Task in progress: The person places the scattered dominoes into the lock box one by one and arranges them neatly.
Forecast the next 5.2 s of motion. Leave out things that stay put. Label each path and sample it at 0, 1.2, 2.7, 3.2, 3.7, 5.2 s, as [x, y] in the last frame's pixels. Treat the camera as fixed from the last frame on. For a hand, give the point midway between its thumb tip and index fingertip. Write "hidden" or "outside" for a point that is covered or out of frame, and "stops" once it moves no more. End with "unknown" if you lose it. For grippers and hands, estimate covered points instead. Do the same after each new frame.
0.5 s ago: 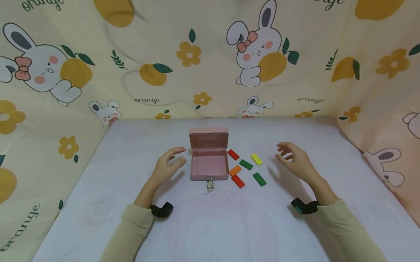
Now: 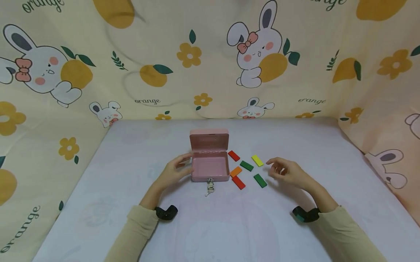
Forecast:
green domino: [260, 180] [260, 181] [254, 171] [250, 168] [245, 166] [235, 162]
right hand: [272, 170] [266, 182] [259, 173] [255, 170] [250, 168] [240, 164]

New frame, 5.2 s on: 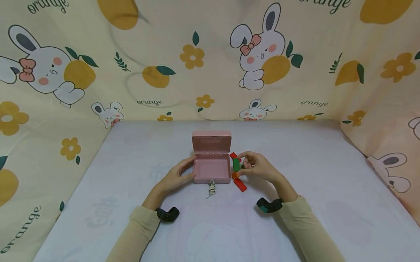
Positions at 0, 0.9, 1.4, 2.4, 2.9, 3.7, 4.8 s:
green domino: [236, 164] [227, 165] [222, 165] [212, 165] [208, 165] [202, 166] [198, 167]
right hand: [241, 166] [233, 167] [227, 167] [217, 166] [213, 166] [207, 166] [203, 168]

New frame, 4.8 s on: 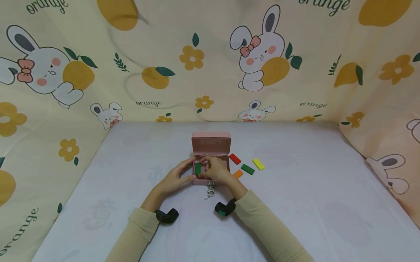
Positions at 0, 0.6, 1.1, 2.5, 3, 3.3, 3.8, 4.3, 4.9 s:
right hand: [203, 169] [201, 170] [202, 169] [232, 180] [240, 186] [242, 187] [245, 190] stops

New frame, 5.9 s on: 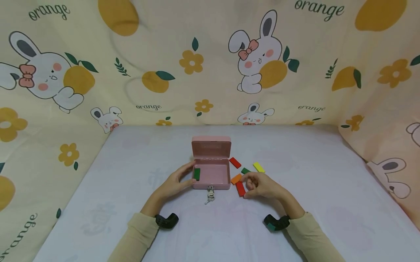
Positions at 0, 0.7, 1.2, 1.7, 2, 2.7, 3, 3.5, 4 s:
red domino: [240, 189] [237, 181] [234, 177] [231, 174] [227, 172] [221, 172] [219, 171] [216, 170] [212, 170]
right hand: [246, 189] [243, 182] [240, 178] [236, 175] [233, 174] [226, 173] [224, 172] [221, 171] [218, 170]

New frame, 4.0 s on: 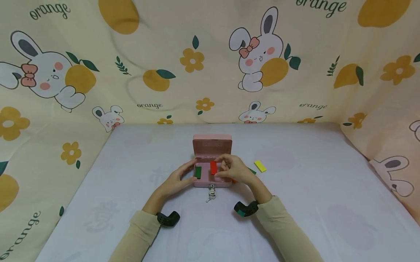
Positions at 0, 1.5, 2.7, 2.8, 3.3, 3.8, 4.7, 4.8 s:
red domino: [213, 168] [204, 169] [203, 171] stops
right hand: [219, 169] [209, 170] stops

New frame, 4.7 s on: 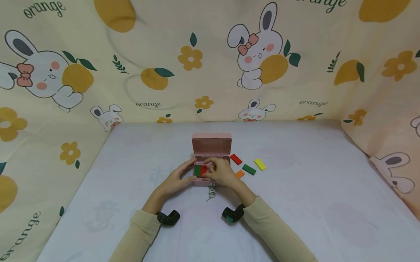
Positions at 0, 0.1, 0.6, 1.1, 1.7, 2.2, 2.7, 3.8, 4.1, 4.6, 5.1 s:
right hand: [207, 170] [207, 170] [211, 172] [217, 174] [223, 174] [231, 172] [239, 165] [258, 163] [262, 163] stops

